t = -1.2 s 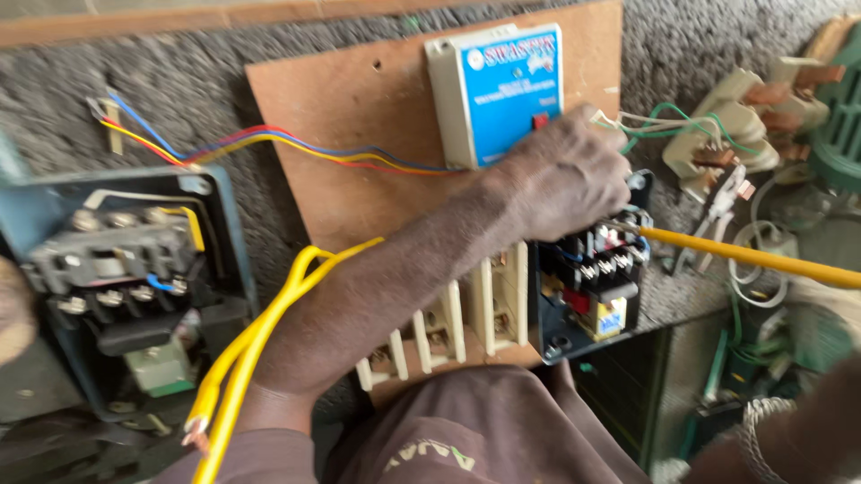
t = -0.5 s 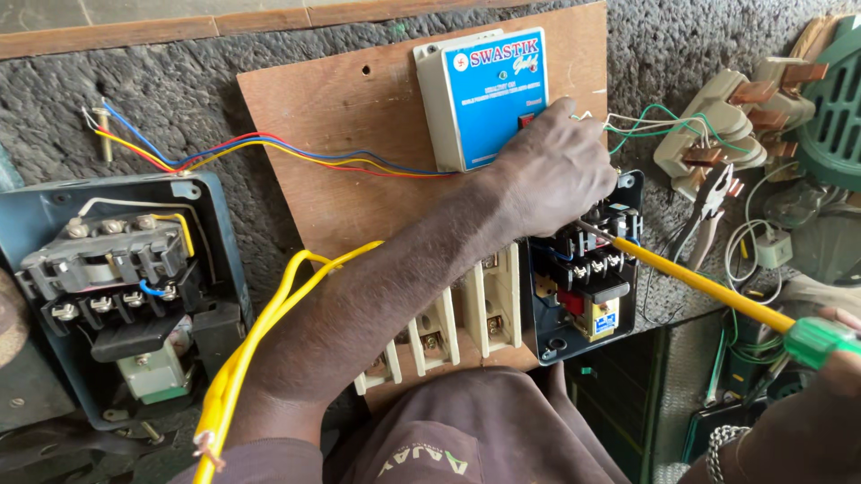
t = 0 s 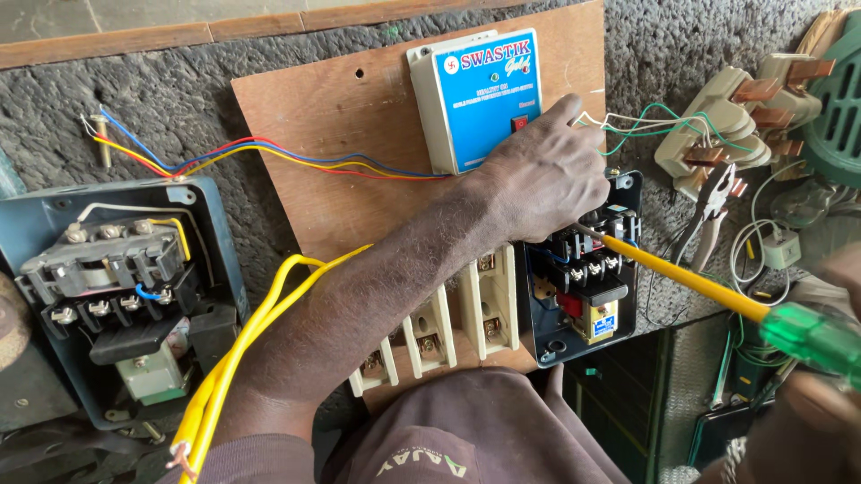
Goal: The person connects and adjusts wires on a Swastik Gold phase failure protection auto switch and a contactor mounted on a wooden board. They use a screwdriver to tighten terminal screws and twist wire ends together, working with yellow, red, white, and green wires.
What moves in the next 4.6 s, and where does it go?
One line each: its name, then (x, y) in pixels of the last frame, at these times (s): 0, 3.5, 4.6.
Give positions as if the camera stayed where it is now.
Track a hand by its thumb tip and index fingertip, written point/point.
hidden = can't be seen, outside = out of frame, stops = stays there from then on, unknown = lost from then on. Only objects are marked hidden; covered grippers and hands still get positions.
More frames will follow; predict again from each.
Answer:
yellow screwdriver with green handle: (740, 304) (775, 277) (793, 279)
left hand: (576, 198)/(554, 197) (584, 192)/(599, 140) (559, 206)/(599, 147)
right hand: (829, 354)/(816, 337) (846, 356)/(828, 309) (842, 345)/(836, 304)

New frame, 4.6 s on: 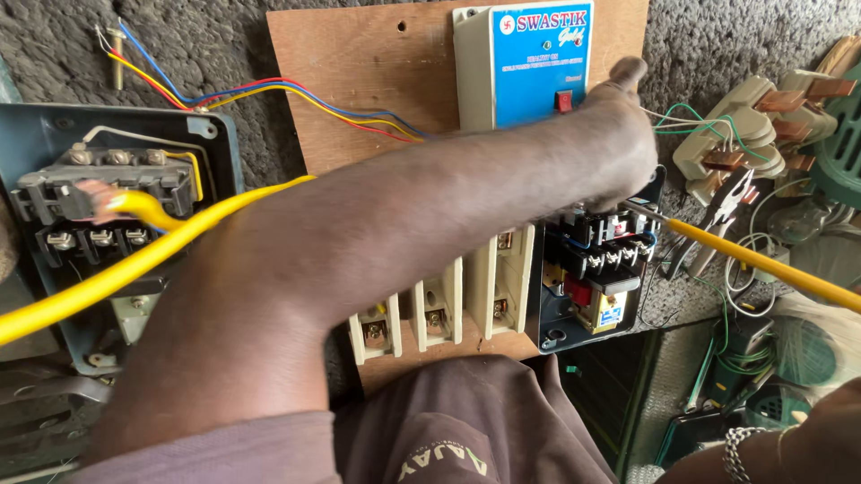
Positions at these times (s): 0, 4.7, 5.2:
left hand: (574, 192)/(619, 139) (597, 224)/(610, 175) (582, 219)/(594, 177)

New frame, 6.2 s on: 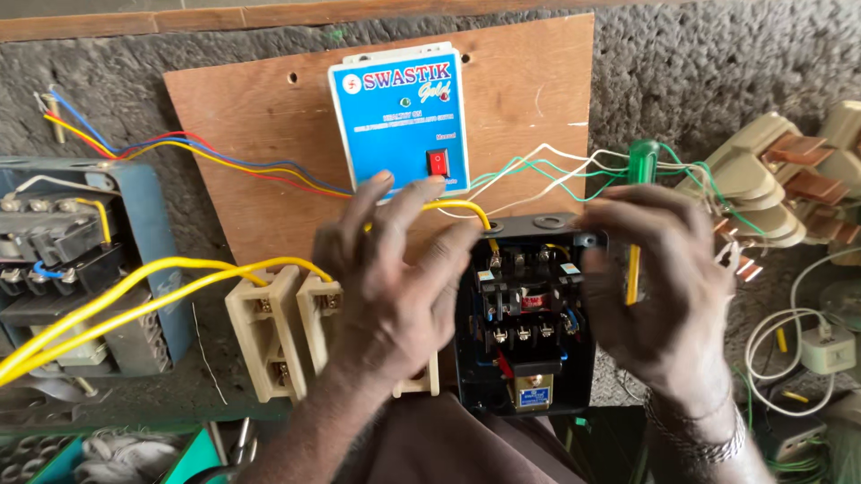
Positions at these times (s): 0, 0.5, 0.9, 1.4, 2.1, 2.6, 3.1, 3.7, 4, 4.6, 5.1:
yellow screwdriver with green handle: (634, 258) (560, 395) stops
short thick yellow wire: (437, 204) (407, 211) (395, 217) (370, 229) (382, 255) (396, 243) (399, 239) (394, 243) (360, 292) stops
thin red wire: (188, 136) (188, 136) (188, 136) (188, 136) (188, 136) (188, 136) (188, 136) (188, 136) (188, 136) (158, 142) (316, 261)
thin blue wire: (206, 149) (206, 149) (206, 149) (206, 149) (206, 149) (206, 149) (206, 149) (206, 149) (206, 149) (127, 164) (174, 196)
thin yellow wire: (196, 151) (196, 151) (196, 151) (196, 151) (196, 151) (196, 151) (196, 151) (196, 151) (196, 151) (139, 166) (283, 327)
left hand: (463, 254)/(472, 227) (399, 230)/(377, 214) (385, 215)/(362, 220) (367, 251)/(356, 220) (342, 258)/(363, 251) (372, 230)/(373, 235) (375, 224)/(376, 231) (383, 229)/(386, 220) (321, 204)/(315, 191) (326, 193)/(322, 180) (293, 306)/(287, 296)
right hand: (592, 237)/(590, 203) (482, 221)/(476, 203) (477, 227)/(473, 214) (481, 228)/(464, 208) (497, 270)/(437, 238) (510, 228)/(475, 202) (510, 247)/(480, 217) (498, 248)/(468, 215) (514, 257)/(501, 225) (497, 378)/(485, 338) (304, 350)/(304, 342)

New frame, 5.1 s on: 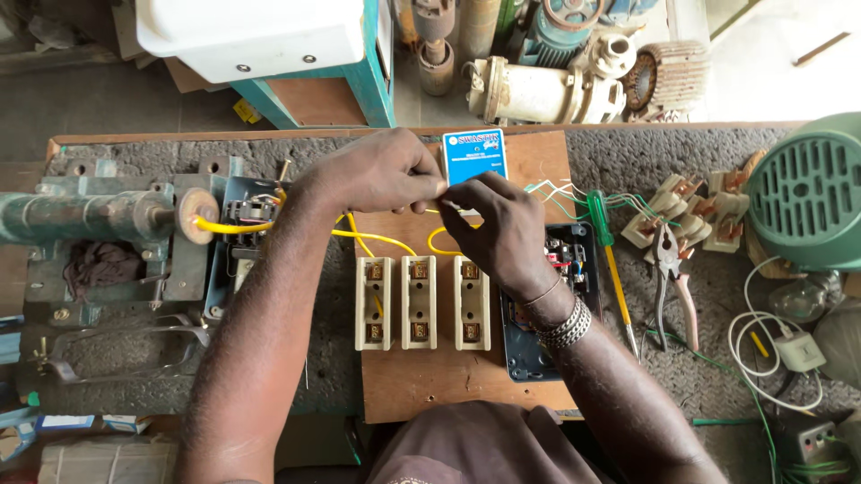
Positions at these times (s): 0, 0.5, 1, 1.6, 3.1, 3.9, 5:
thin red wire: (441, 192) (425, 131) (408, 113) (514, 109) (549, 211) (547, 217) (399, 215)
thin blue wire: (377, 169) (433, 158) (467, 145) (512, 127) stops
thin yellow wire: (428, 210) (391, 185) (358, 198) stops
left hand: (439, 190)/(427, 203) (411, 93)/(418, 96) (361, 39)/(397, 71) (509, 124)/(519, 97) (530, 215)/(529, 225) (532, 224)/(531, 228) (481, 216)/(483, 209)
right hand: (444, 205)/(447, 196) (476, 177)/(480, 175) (481, 159)/(476, 165) (490, 187)/(482, 189) (582, 215)/(557, 205) (586, 219)/(563, 213) (533, 205)/(523, 202)

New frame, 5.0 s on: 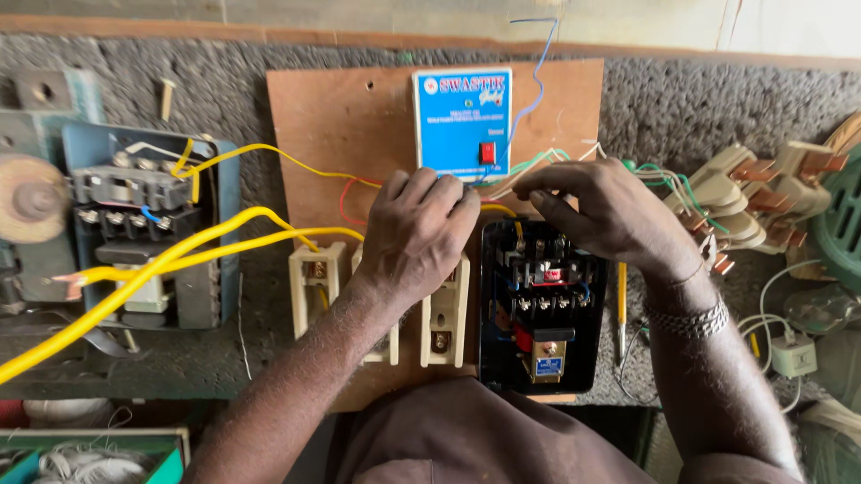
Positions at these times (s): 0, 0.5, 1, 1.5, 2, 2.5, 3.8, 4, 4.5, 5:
thin red wire: (344, 204) (350, 200) (367, 175) (368, 175) (370, 176) (378, 177) (396, 172) stops
left hand: (462, 212)/(466, 199) (486, 202)/(476, 215) (490, 205)/(486, 206) (490, 205)/(487, 207) (505, 217)/(514, 213) (523, 230)/(512, 237) (540, 242)/(534, 212) (541, 250)/(541, 226) (541, 237)/(541, 225) (540, 241)/(541, 227)
right hand: (539, 200)/(524, 187) (528, 216)/(509, 200) (552, 213)/(527, 192) (560, 257)/(540, 231) (558, 255)/(536, 228) (566, 259)/(536, 232) (543, 240)/(552, 228) (550, 235)/(562, 224) (549, 234)/(558, 222) (550, 228)/(555, 227)

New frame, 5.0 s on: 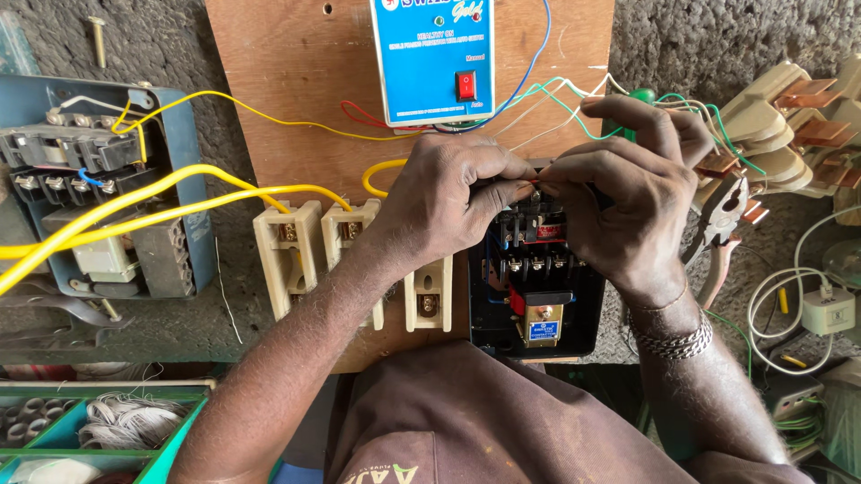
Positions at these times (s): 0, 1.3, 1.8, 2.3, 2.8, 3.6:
left hand: (531, 189)/(532, 172) (499, 183)/(503, 182) (494, 169)/(490, 182) (507, 177)/(492, 190) (513, 179)/(499, 189) (507, 167)/(497, 184)
right hand: (543, 174)/(549, 172) (553, 214)/(536, 182) (539, 227)/(530, 186) (544, 224)/(532, 182) (553, 219)/(536, 180) (539, 230)/(529, 183)

